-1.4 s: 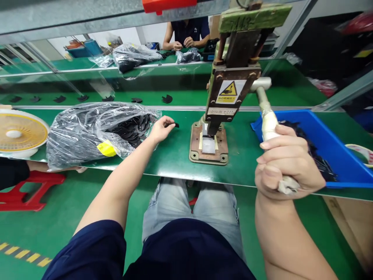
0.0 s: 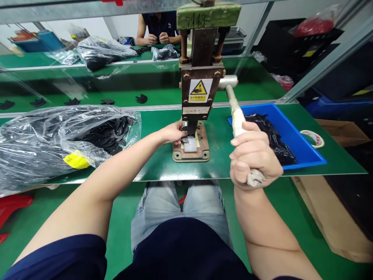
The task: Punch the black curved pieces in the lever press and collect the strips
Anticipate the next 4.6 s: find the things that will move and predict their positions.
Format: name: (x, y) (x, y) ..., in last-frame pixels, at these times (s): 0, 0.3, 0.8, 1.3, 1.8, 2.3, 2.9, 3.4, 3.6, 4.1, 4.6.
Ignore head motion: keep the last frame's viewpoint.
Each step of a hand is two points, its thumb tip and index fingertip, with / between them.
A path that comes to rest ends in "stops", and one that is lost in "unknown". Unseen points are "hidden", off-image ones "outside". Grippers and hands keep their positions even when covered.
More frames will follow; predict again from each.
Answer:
press lever with taped handle: (238, 118) (236, 115) (234, 116) (234, 116) (233, 118) (232, 118) (233, 118) (281, 41) (293, 44) stops
black curved piece: (185, 133) (185, 134) (185, 134) (185, 134) (185, 134) (185, 134) (185, 134) (186, 134) (181, 138) (184, 161) (181, 160)
black curved piece: hidden hidden hidden (117, 125) (173, 132) (181, 132) (183, 132) (184, 135) (180, 138) (181, 154) (179, 157)
left hand: (192, 135)/(187, 132) (180, 131)/(177, 133) (120, 129)/(113, 128) (120, 132)/(116, 129) (176, 132)/(169, 135) (183, 132)/(178, 135) (187, 133)/(179, 134) (185, 132)/(180, 135) (181, 134)/(174, 140) (184, 156)/(174, 160) (177, 155)/(170, 146)
right hand: (236, 160)/(235, 165) (234, 160)/(237, 164) (235, 158)/(239, 161) (236, 161)/(236, 161) (234, 159)/(237, 164) (233, 158)/(236, 163) (234, 157)/(239, 163) (334, 33)/outside (234, 122)/(248, 105) (181, 161)/(184, 157) (184, 165)/(184, 162)

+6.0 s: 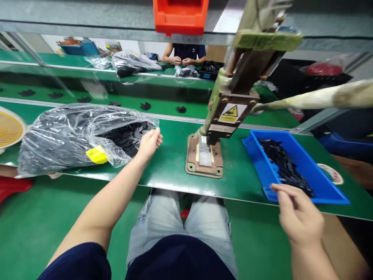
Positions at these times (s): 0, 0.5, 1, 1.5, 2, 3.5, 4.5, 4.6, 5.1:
press lever with taped handle: (321, 99) (321, 99) (321, 99) (321, 99) (321, 99) (268, 148) (271, 149) stops
thin black strip: hidden hidden hidden (264, 166) (205, 195) (203, 150) (207, 150) stops
black curved piece: hidden hidden hidden hidden hidden hidden (167, 139) (177, 143) (195, 148)
left hand: (160, 128)/(161, 138) (151, 160)/(154, 170) (153, 160)/(154, 169) (165, 168)/(166, 172) (196, 196)/(199, 189) (201, 150)/(203, 151) (164, 142)/(165, 135) (174, 147)/(175, 144) (199, 143)/(190, 146)

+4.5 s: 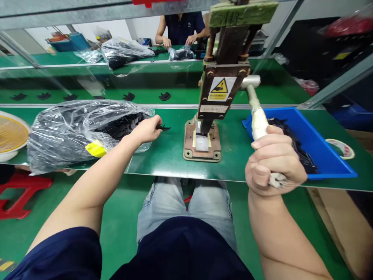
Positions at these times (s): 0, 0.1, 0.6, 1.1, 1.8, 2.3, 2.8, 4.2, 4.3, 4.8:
black curved piece: (163, 128) (173, 131) (190, 133) (197, 135) stops
black curved piece: hidden hidden hidden hidden hidden hidden (166, 124) (190, 132) stops
left hand: (161, 131)/(162, 124) (171, 135)/(172, 132) (195, 128)/(186, 132) (204, 132)/(195, 133) (191, 134)/(189, 136) (134, 132)/(137, 121) (170, 128)/(165, 128) (198, 131)/(190, 133) stops
right hand: (260, 166)/(253, 167) (259, 165)/(255, 168) (261, 166)/(257, 169) (257, 168)/(255, 169) (255, 166)/(260, 168) (252, 165)/(262, 167) (255, 164)/(259, 168) (257, 165)/(264, 166) (257, 164)/(265, 167) (257, 163)/(268, 169)

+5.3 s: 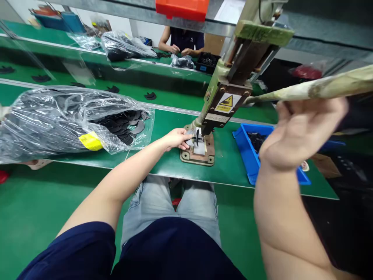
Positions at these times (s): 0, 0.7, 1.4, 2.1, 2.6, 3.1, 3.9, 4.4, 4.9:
press lever with taped handle: (275, 117) (322, 86) (322, 86) (322, 86) (322, 86) (322, 86) (322, 86) (322, 86) (324, 89)
thin black strip: (199, 139) (203, 161) (197, 164) hidden hidden hidden hidden hidden hidden
black curved piece: (198, 138) (200, 164) (192, 168) (178, 109) (180, 100) stops
black curved piece: (191, 139) (188, 169) (188, 175) (179, 109) (180, 100) stops
thin black strip: hidden hidden hidden hidden hidden hidden (196, 168) (192, 176) (198, 139)
left hand: (195, 136)/(188, 138) (200, 157)/(186, 157) (192, 159)/(183, 151) (178, 110)/(175, 113) (176, 133)/(173, 142) (175, 147)/(174, 148) (189, 173)/(192, 163) (188, 180)/(191, 175) (192, 138)/(195, 137)

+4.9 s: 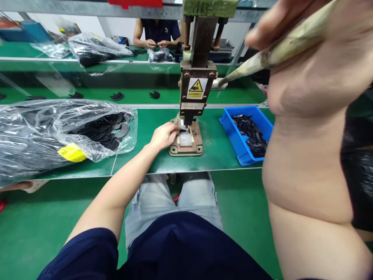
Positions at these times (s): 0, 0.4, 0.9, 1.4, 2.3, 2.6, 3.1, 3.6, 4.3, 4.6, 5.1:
press lever with taped handle: (274, 54) (238, 101) (227, 111) stops
black curved piece: hidden hidden hidden (123, 123) (175, 126) (181, 129) stops
black curved piece: hidden hidden hidden hidden hidden hidden hidden hidden (163, 135) (163, 128) (176, 128)
left hand: (177, 131)/(180, 130) (180, 131)/(184, 131) (149, 125)/(148, 122) (125, 132)/(122, 124) (179, 127)/(171, 129) (187, 129)/(180, 130) (188, 130)/(185, 130) (127, 128)/(119, 125) (164, 137)/(164, 135) (167, 126)/(163, 130) (178, 129)/(174, 131)
right hand: outside (245, 118)/(245, 128) (224, 143)/(228, 148) stops

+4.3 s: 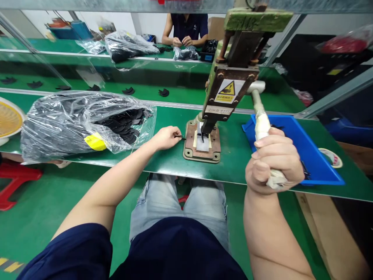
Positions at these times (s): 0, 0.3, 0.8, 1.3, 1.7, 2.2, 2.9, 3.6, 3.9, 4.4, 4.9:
press lever with taped handle: (262, 123) (262, 124) (263, 124) (262, 125) (262, 124) (345, 59) stops
thin black strip: hidden hidden hidden hidden hidden (202, 135) (206, 162) (202, 166) (202, 169) hidden hidden
black curved piece: (203, 134) (203, 134) (203, 134) (203, 134) (203, 134) (201, 134) (197, 166) (193, 169) (195, 175) (176, 129) (184, 94)
black curved piece: (180, 137) (181, 130) (195, 131) (197, 132) (196, 132) (192, 136) (182, 165) (186, 174) (189, 177) (176, 129) (184, 94)
left hand: (180, 139)/(180, 137) (185, 128)/(180, 132) (197, 133)/(192, 134) (202, 134)/(194, 136) (201, 135)/(193, 137) (199, 131)/(195, 137) (201, 159)/(192, 163) (197, 165)/(192, 160) (199, 165)/(191, 158) (179, 123)/(174, 125) (184, 119)/(180, 122)
right hand: (257, 163)/(259, 166) (256, 161)/(259, 165) (257, 163)/(259, 166) (258, 163)/(260, 166) (258, 162)/(261, 165) (328, 96)/(352, 75) (197, 162)/(200, 159) (200, 170)/(198, 165) (200, 172)/(198, 166) (231, 163)/(230, 157) (232, 163)/(225, 161)

